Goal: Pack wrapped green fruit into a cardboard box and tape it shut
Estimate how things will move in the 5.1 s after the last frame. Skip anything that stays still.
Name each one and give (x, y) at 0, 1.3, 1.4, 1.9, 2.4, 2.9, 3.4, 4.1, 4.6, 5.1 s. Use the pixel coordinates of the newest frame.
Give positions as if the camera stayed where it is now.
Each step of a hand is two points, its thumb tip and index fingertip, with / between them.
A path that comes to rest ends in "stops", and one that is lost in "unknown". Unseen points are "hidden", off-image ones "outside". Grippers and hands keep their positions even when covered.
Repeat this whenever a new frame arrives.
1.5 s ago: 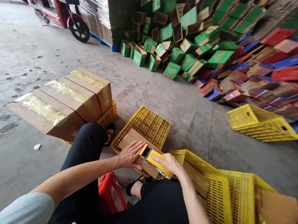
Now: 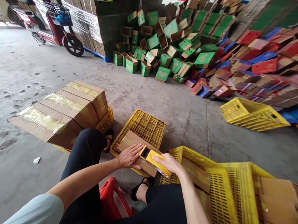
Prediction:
yellow tape dispenser: (156, 161) (158, 162) (157, 161) (160, 165) (164, 169) (165, 171) (169, 175) (171, 180) (171, 182) (173, 185)
left hand: (141, 170)/(145, 148) (141, 166)/(149, 147) (142, 167)/(149, 148) (143, 167)/(149, 149) (144, 169)/(149, 151) (147, 176)/(154, 155) (147, 175)/(153, 156) (152, 177)/(156, 156) (151, 177)/(158, 161) (154, 172)/(159, 157)
right hand: (153, 158)/(158, 163) (155, 156)/(159, 167) (156, 157)/(159, 167) (158, 160)/(163, 171) (162, 164)/(165, 174) (163, 167)/(167, 177) (168, 173)/(173, 182) (170, 176)/(172, 186) (171, 179)/(174, 190) (172, 183)/(176, 191)

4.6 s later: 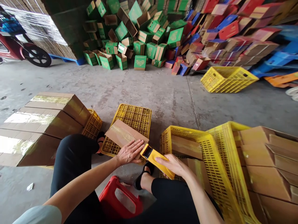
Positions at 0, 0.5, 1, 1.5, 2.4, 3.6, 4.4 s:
yellow tape dispenser: (157, 160) (160, 161) (163, 165) (163, 166) (161, 161) (149, 161) (152, 164)
small brown cardboard box: (126, 139) (127, 140) (129, 140) (128, 140) (131, 140) (113, 141) hidden
left hand: (142, 162)/(145, 145) (144, 156)/(145, 141) (143, 154)/(143, 139) (144, 155)/(144, 140) (118, 128)/(117, 122) (129, 158)/(135, 144) unknown
right hand: (156, 157)/(161, 166) (157, 161)/(163, 167) (162, 163)/(166, 171) (162, 162)/(168, 172) (157, 156)/(165, 166) (148, 160)/(154, 166) (151, 163)/(157, 169)

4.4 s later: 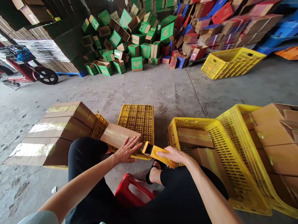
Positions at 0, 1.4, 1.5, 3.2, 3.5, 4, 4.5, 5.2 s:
yellow tape dispenser: (159, 154) (152, 150) hidden (153, 141) (154, 128) (130, 133) (125, 134) (121, 135)
small brown cardboard box: hidden (120, 139) (120, 140) (130, 139) (137, 141) stops
right hand: (157, 153)/(164, 159) (144, 149)/(151, 153) unknown

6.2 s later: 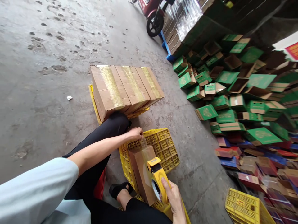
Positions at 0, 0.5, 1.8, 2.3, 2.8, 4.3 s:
right hand: (161, 178)/(162, 188) (158, 172)/(159, 183) (157, 170)/(156, 181) (156, 172)/(157, 182) (157, 173)/(158, 183) (153, 175)/(153, 186)

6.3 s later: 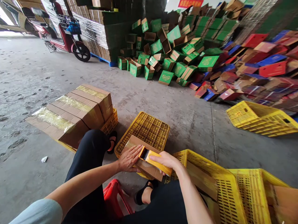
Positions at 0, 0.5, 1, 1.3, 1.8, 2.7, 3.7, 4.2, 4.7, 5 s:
yellow tape dispenser: (155, 161) (159, 162) (155, 163) (154, 163) (156, 165) (161, 171) (166, 177) (170, 180) (170, 182) (173, 186)
left hand: (142, 173)/(145, 149) (140, 170)/(145, 149) (136, 168)/(144, 148) (137, 167)/(144, 148) (138, 170)/(145, 149) (141, 174)/(148, 154) (148, 185)/(154, 161) (148, 183)/(155, 162) (150, 187)/(158, 165) (150, 187)/(158, 165)
right hand: (149, 156)/(155, 164) (155, 160)/(161, 166) (151, 156)/(154, 168) (151, 157)/(154, 168) (153, 160)/(157, 171) (157, 165)/(162, 177) (162, 171)/(167, 183) (167, 175)/(171, 186) (167, 176)/(172, 188) (170, 179)/(175, 190)

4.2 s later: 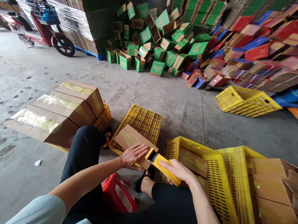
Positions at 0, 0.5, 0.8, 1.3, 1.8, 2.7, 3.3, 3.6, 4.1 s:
yellow tape dispenser: (162, 165) (162, 166) (165, 169) (164, 169) (166, 172) (170, 177) (167, 176) (165, 173) (174, 179)
left hand: (142, 170)/(148, 150) (144, 174)/(151, 153) (144, 173)/(151, 153) (149, 176)/(153, 154) (148, 175)/(152, 155) (147, 173)/(153, 159) (140, 153)/(142, 140) unknown
right hand: (158, 160)/(163, 170) (159, 162)/(164, 171) (162, 164)/(166, 173) (160, 164)/(165, 174) (164, 168)/(169, 178) (168, 175)/(172, 184) (163, 170)/(169, 183) (160, 167)/(166, 178) (166, 171)/(177, 184)

